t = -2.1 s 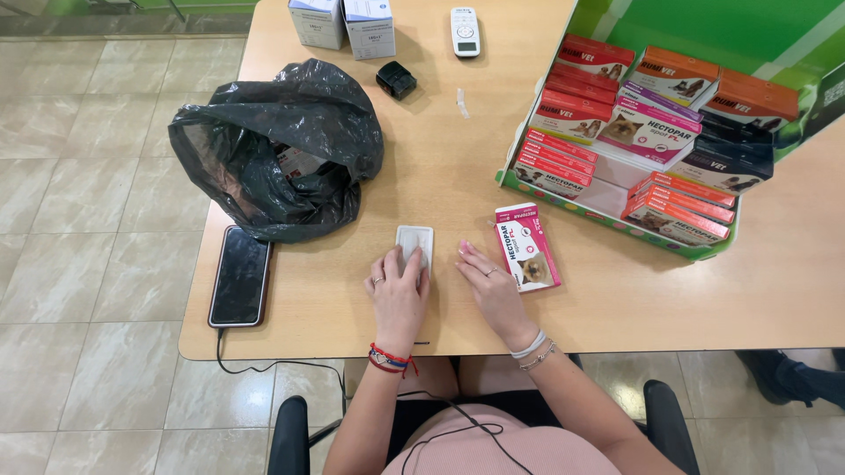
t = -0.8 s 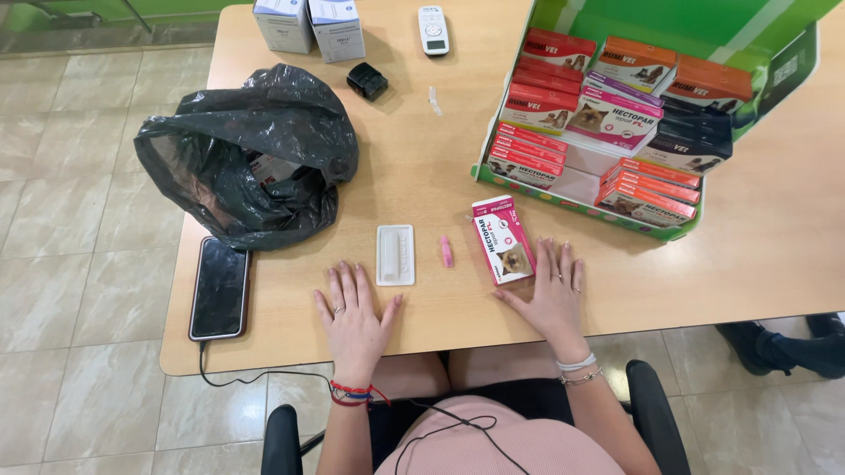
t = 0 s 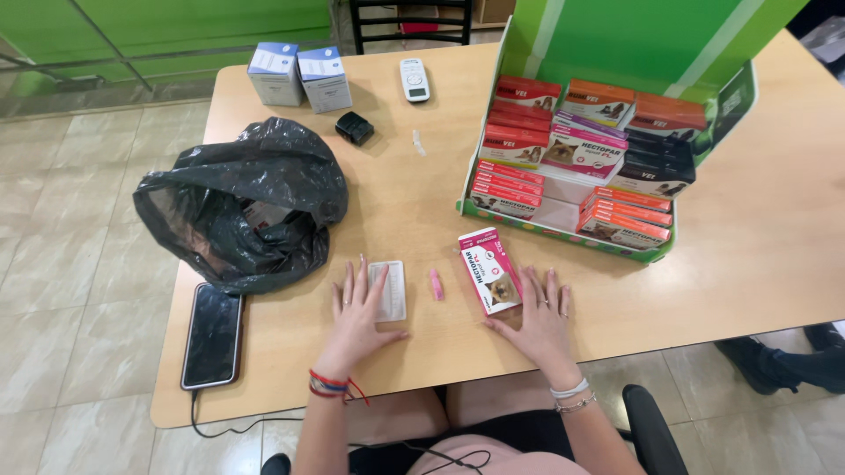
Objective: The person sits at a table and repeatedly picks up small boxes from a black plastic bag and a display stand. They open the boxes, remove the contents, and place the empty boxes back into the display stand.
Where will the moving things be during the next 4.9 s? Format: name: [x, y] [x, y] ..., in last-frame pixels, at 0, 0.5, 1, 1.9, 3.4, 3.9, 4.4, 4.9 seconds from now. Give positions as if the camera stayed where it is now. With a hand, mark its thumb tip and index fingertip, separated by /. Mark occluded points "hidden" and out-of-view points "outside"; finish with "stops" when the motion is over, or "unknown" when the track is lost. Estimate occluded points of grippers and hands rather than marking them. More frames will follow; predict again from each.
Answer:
white plastic blister tray: [387, 290] [392, 292] [395, 303] [396, 304] [398, 303] [403, 299] [390, 280] [405, 288]
small pink pipette: [436, 284] [436, 284] [436, 284] [439, 260] [401, 294] [404, 292] [387, 273] [405, 281]
pink Hectopar cat box: [490, 272] [490, 272] [490, 272] [490, 272] [482, 270] [477, 280] [466, 307] [469, 312]
left hand: [406, 339]/[386, 266] [399, 331]/[392, 264] [393, 354]/[391, 255] [407, 349]/[372, 266] [426, 328]/[355, 270] [393, 298]/[382, 266] [380, 275]/[354, 266] [399, 286]/[369, 274]
right hand: [481, 325]/[520, 265] [482, 324]/[519, 266] [478, 295]/[489, 272] [439, 267]/[445, 259] [473, 301]/[501, 265] [478, 320]/[496, 274] [469, 344]/[481, 299] [469, 345]/[480, 306]

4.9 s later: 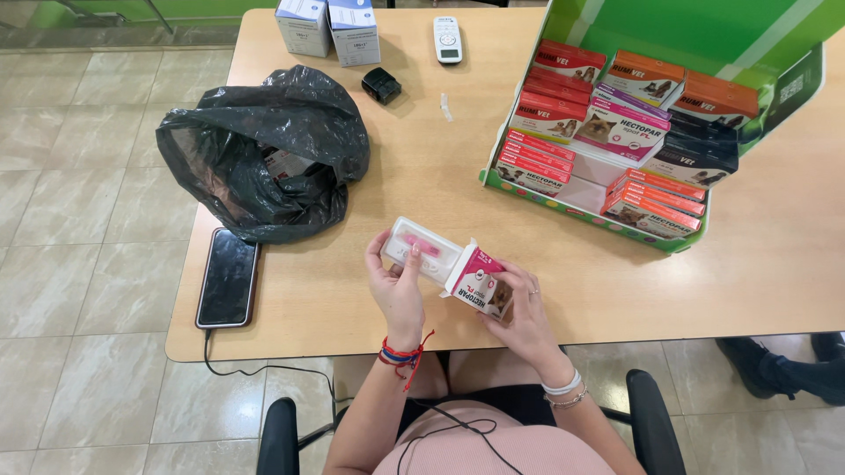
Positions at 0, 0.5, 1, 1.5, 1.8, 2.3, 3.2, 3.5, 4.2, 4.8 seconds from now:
small pink pipette: [421, 244] [436, 251] hidden hidden hidden hidden hidden hidden hidden hidden
pink Hectopar cat box: [482, 281] [476, 280] [469, 280] [479, 277] [473, 295] [443, 273] [447, 276] [450, 279] [449, 290] [449, 298]
left hand: [415, 248]/[385, 233] [435, 255]/[408, 244] [438, 263]/[438, 258] [423, 256]/[440, 249] [456, 305]/[456, 248] [431, 274]/[410, 258] [432, 255]/[430, 238] [440, 265]/[435, 256] [438, 268]/[438, 261] [427, 273]/[421, 261]
right hand: [479, 314]/[495, 276] [475, 312]/[484, 274] [470, 315]/[471, 270] [485, 316]/[479, 267] [492, 326]/[473, 286] [471, 295]/[491, 252] [475, 279]/[470, 266] [474, 281]/[489, 258] [474, 266]/[472, 263] [467, 274]/[469, 272]

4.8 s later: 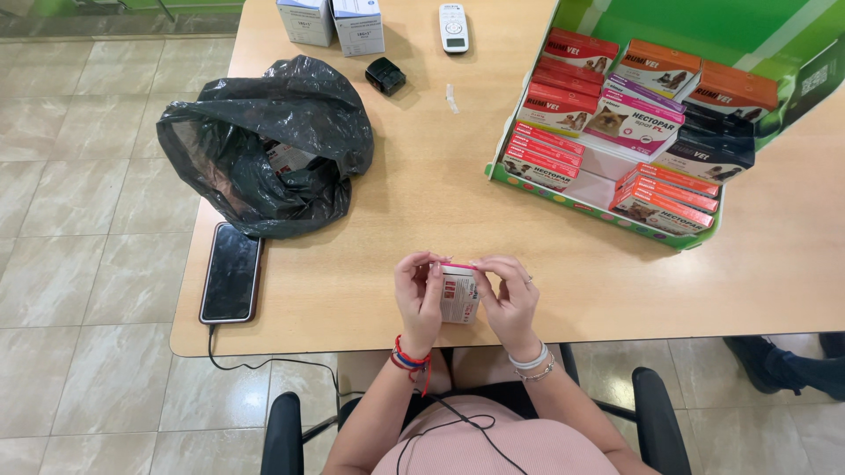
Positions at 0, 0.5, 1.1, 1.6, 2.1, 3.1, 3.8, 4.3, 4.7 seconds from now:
pink Hectopar cat box: [457, 293] [458, 292] [463, 288] [483, 259] [460, 234] [473, 280] [634, 112] stops
left hand: [435, 268]/[429, 255] [443, 278]/[437, 276] [461, 291]/[438, 292] [479, 306]/[434, 231] [459, 285]/[407, 233] [460, 318]/[412, 231] [460, 263]/[404, 227] [526, 172]/[536, 132] [560, 115]/[587, 89]
right hand: [475, 268]/[478, 266] [477, 279]/[473, 278] [457, 309]/[476, 263] [486, 266]/[475, 269] [513, 273]/[517, 242] [505, 256]/[491, 247] [649, 114]/[655, 94] [674, 112]/[653, 86] [648, 115]/[643, 93]

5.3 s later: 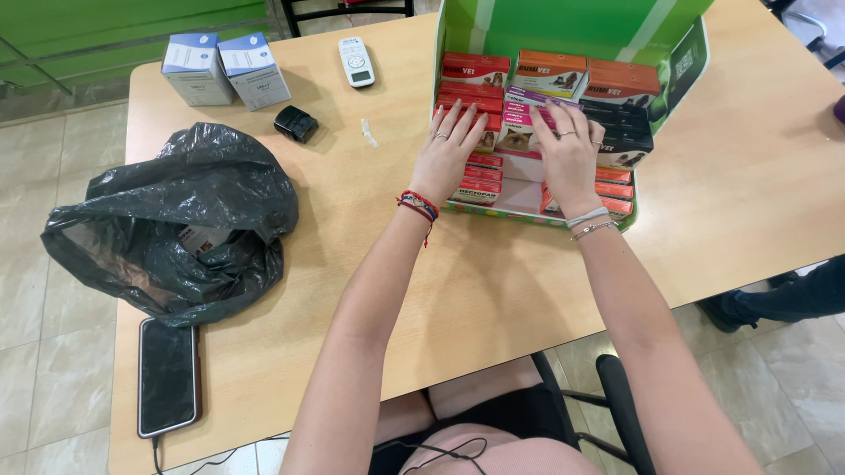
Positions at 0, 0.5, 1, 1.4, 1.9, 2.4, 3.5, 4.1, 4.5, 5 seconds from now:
pink Hectopar cat box: [528, 136] [525, 129] [542, 132] [558, 134] [551, 138] [553, 132] [540, 144] stops
left hand: [465, 138]/[486, 114] [463, 139]/[484, 112] [503, 142]/[497, 102] [566, 153]/[566, 100] [556, 149]/[559, 99] [557, 142]/[577, 98] [359, 269]/[346, 258] [319, 325]/[280, 302] [226, 223]/[221, 226] [244, 248]/[210, 228]
right hand: [529, 144]/[531, 106] [527, 139]/[523, 99] [556, 163]/[562, 75] [575, 163]/[588, 90] [571, 160]/[586, 102] [572, 162]/[588, 117] [540, 159]/[546, 114] [395, 349]/[388, 297] stops

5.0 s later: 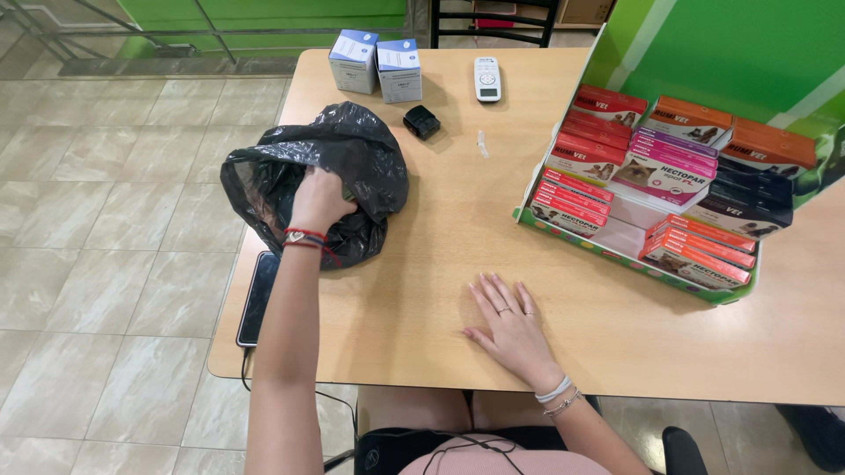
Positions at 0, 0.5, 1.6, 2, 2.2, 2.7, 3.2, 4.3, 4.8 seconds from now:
red Hectopar dog box: hidden [383, 253] [486, 282] [491, 283] [497, 286] [484, 273] [489, 269] [476, 285] [485, 288]
left hand: [356, 209]/[335, 185] [383, 296]/[337, 237] [511, 325]/[512, 267] [491, 314]/[471, 238] [491, 318]/[482, 249] [476, 297]/[464, 245] [471, 285]/[448, 240] [458, 277]/[456, 271] [469, 285]/[468, 276]
right hand: [462, 332]/[470, 288] [468, 328]/[472, 287] [515, 266]/[509, 259] [513, 273]/[514, 262] [517, 282]/[524, 264] [499, 282]/[516, 246] [503, 280]/[520, 253] [499, 297]/[510, 291] [507, 301]/[517, 290]

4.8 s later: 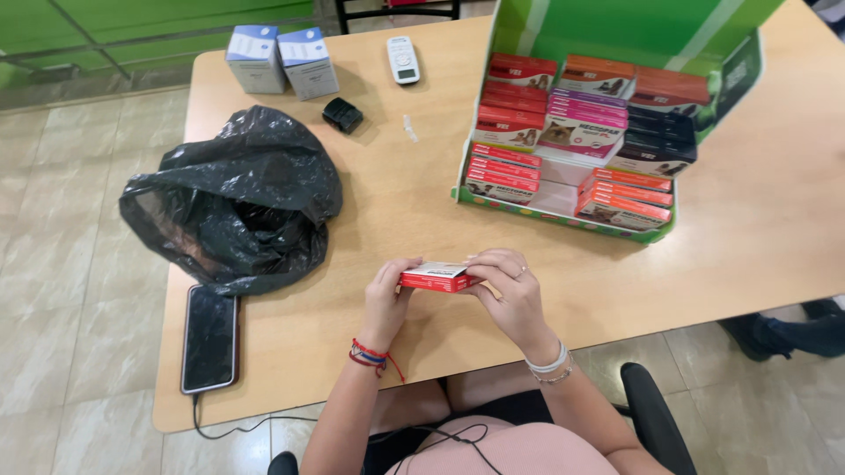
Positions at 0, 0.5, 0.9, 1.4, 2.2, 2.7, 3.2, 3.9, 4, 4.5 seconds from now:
red Hectopar dog box: [437, 276] [436, 266] [438, 267] [436, 257] [430, 263] [447, 272] [450, 286] [451, 291] [451, 291] [438, 306]
left hand: [421, 276]/[418, 267] [424, 279]/[413, 264] [430, 284]/[420, 266] [434, 284]/[421, 265] [419, 278]/[408, 262] [434, 279]/[431, 274] [430, 276]/[413, 259] [424, 280]/[431, 271] [426, 280]/[442, 269] [402, 332]/[422, 254]
right hand: [459, 285]/[467, 273] [465, 265]/[485, 274] [467, 265]/[457, 265] [446, 276]/[443, 250] [464, 278]/[469, 260] [460, 281]/[468, 278] [469, 289]/[459, 296] [475, 298]/[468, 302] [477, 297]/[469, 301] [471, 301]/[471, 309]

